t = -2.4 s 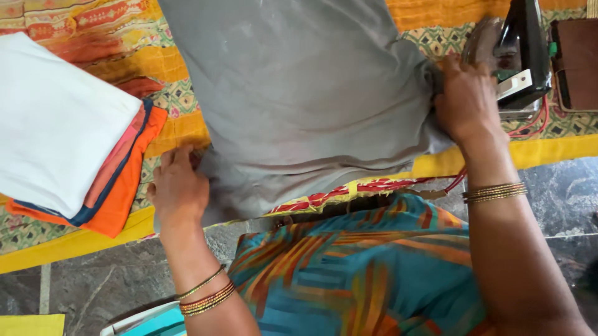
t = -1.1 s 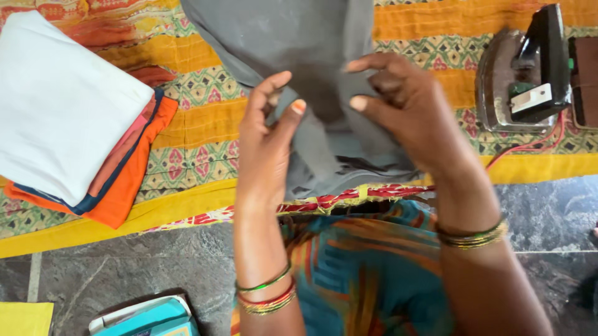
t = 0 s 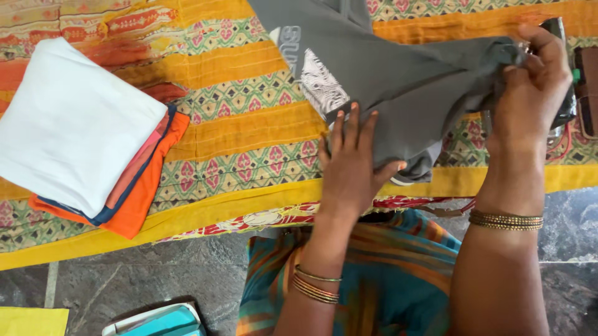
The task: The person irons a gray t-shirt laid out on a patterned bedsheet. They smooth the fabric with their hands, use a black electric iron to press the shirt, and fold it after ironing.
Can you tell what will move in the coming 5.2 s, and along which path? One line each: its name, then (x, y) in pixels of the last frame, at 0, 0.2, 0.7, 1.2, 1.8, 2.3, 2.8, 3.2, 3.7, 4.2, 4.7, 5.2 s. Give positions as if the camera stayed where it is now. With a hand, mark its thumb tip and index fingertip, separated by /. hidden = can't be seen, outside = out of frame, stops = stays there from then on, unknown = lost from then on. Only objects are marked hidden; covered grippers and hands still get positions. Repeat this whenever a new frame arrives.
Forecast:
gray printed t-shirt: (369, 79) (384, 70) (400, 63) (373, 61) (320, 104) (298, 72) (293, 69) (304, 63) (311, 54) (300, 49) (296, 51) (291, 61)
left hand: (402, 164)/(370, 110) (394, 163)/(364, 111) (382, 154)/(340, 116) (273, 138)/(272, 114) (246, 178)/(253, 163) (375, 132)/(354, 95) (369, 129)/(376, 124) (379, 139)/(382, 128) (380, 145)/(387, 119) (378, 144)/(388, 126) (360, 128)/(366, 119) (337, 150)/(334, 140)
right hand: (505, 72)/(518, 33) (528, 72)/(540, 34) (520, 60)/(541, 29) (477, 59)/(477, 42) (435, 122)/(429, 113) (318, 53)/(311, 28) outside outside outside outside outside outside

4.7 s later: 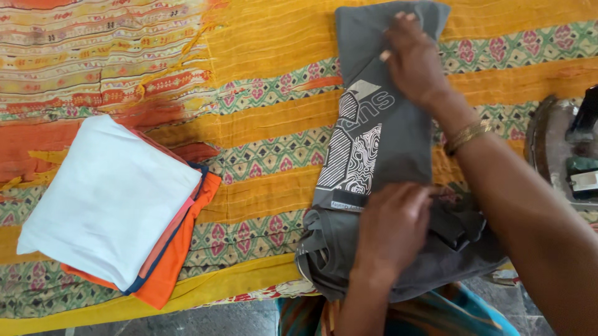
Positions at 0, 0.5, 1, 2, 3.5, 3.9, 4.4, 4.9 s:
gray printed t-shirt: (388, 159) (382, 160) (370, 153) (369, 183) stops
black and steel electric iron: (572, 151) (572, 151) (572, 151) (572, 151) (572, 151) (572, 151) (572, 151) (588, 140)
left hand: (427, 204)/(433, 193) (394, 216)/(391, 206) (391, 214)/(386, 200) (371, 163)/(356, 141) (358, 172)/(341, 141) (359, 172)/(343, 143) (359, 171)/(341, 142) (368, 183)/(342, 148)
right hand: (389, 55)/(390, 32) (350, 37)/(336, 27) (338, 26)/(333, 3) (374, 176)/(376, 142) (346, 131)/(353, 98) (356, 147)/(363, 115) (570, 156)/outside outside

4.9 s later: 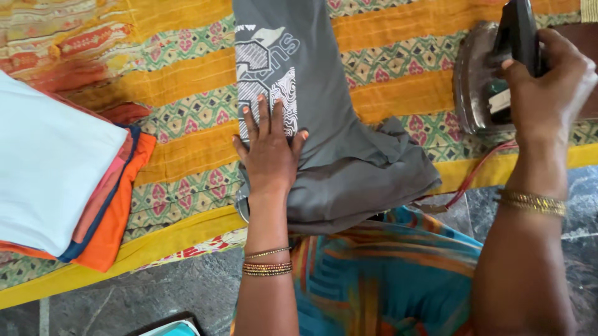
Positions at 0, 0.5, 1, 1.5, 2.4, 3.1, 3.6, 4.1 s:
black and steel electric iron: (505, 70) (340, 113) (282, 121) (267, 81) (316, 111) (323, 68) (311, 87) (291, 51)
left hand: (305, 134)/(277, 102) (272, 160)/(249, 129) (252, 185)/(245, 177) (255, 192)/(247, 184) (283, 128)/(260, 97) (307, 146)/(281, 117) (314, 158)/(281, 127) (320, 160)/(282, 130)
right hand: (513, 70)/(531, 39) (343, 110)/(350, 67) (272, 123)/(276, 85) (256, 78)/(251, 38) (306, 113)/(312, 69) (323, 66)/(327, 22) (312, 87)/(308, 42) (289, 45)/(289, 3)

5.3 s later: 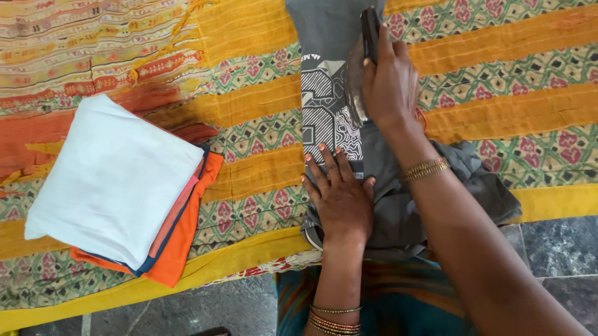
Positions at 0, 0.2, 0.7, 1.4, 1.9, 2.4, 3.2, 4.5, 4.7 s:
black and steel electric iron: (369, 67) (372, 51) (371, 25) (368, 56) (371, 102) (354, 117) (335, 63) (395, 142) (404, 172)
left hand: (372, 179)/(335, 149) (373, 179)/(336, 149) (373, 181)/(337, 150) (364, 172)/(340, 140) (367, 181)/(335, 146) (370, 184)/(332, 150) (370, 184)/(331, 150) (376, 203)/(329, 148) (373, 203)/(328, 150)
right hand: (373, 63)/(387, 26) (372, 43)/(389, 4) (368, 15)/outside (364, 50)/(379, 10) (376, 100)/(377, 57) (361, 118)/(357, 76) (341, 56)/(345, 18) (392, 140)/(397, 92) (404, 172)/(403, 123)

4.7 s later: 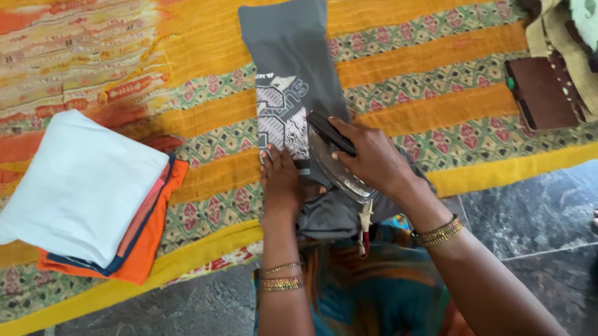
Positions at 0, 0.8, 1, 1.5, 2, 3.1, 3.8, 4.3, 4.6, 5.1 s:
gray printed t-shirt: (306, 135) (306, 135) (306, 135) (306, 135) (307, 142) (336, 119) (376, 125) stops
black and steel electric iron: (338, 156) (358, 178) (364, 177) (411, 177) (435, 158) (488, 131) (432, 141) (430, 127) (435, 137) (431, 175)
left hand: (322, 192)/(281, 149) (322, 199)/(308, 171) (327, 203)/(306, 175) (367, 203)/(358, 171) (378, 188)/(372, 184) (411, 111)/(408, 97) (376, 206)/(388, 186) (383, 225)/(385, 221) (382, 193)/(380, 186) (383, 187)/(364, 152)
right hand: (338, 156)/(334, 116) (360, 179)/(354, 141) (366, 180)/(358, 142) (414, 183)/(413, 144) (439, 161)/(451, 123) (489, 135)/(520, 102) (434, 138)/(458, 102) (424, 122)/(447, 93) (433, 128)/(449, 99) (437, 173)/(434, 139)

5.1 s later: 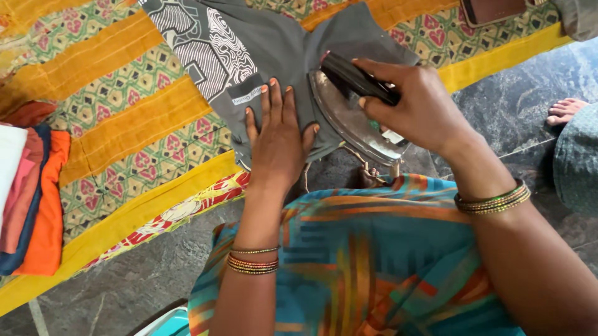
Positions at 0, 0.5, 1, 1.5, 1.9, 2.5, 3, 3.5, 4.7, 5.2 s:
gray printed t-shirt: (266, 51) (266, 51) (266, 51) (266, 51) (266, 51) (266, 51) (266, 51) (266, 51) (266, 51) (231, 29)
black and steel electric iron: (360, 105) (349, 59) (386, 58) (380, 69) (298, 102) (335, 81) (390, 70) (408, 68) (444, 59) (425, 46)
left hand: (315, 127)/(286, 88) (319, 130)/(289, 86) (318, 129)/(286, 86) (266, 116)/(246, 77) (262, 139)/(235, 98) (262, 142)/(235, 99) (256, 141)/(233, 100) (306, 103)/(302, 69) (362, 107)/(355, 84) (341, 90)/(338, 79)
right hand: (366, 101)/(359, 57) (346, 52)/(357, 3) (390, 45)/(405, 0) (379, 64)/(394, 19) (298, 100)/(298, 52) (334, 71)/(341, 23) (392, 57)/(405, 9) (410, 55)/(423, 12) (450, 48)/(480, 1) (435, 37)/outside

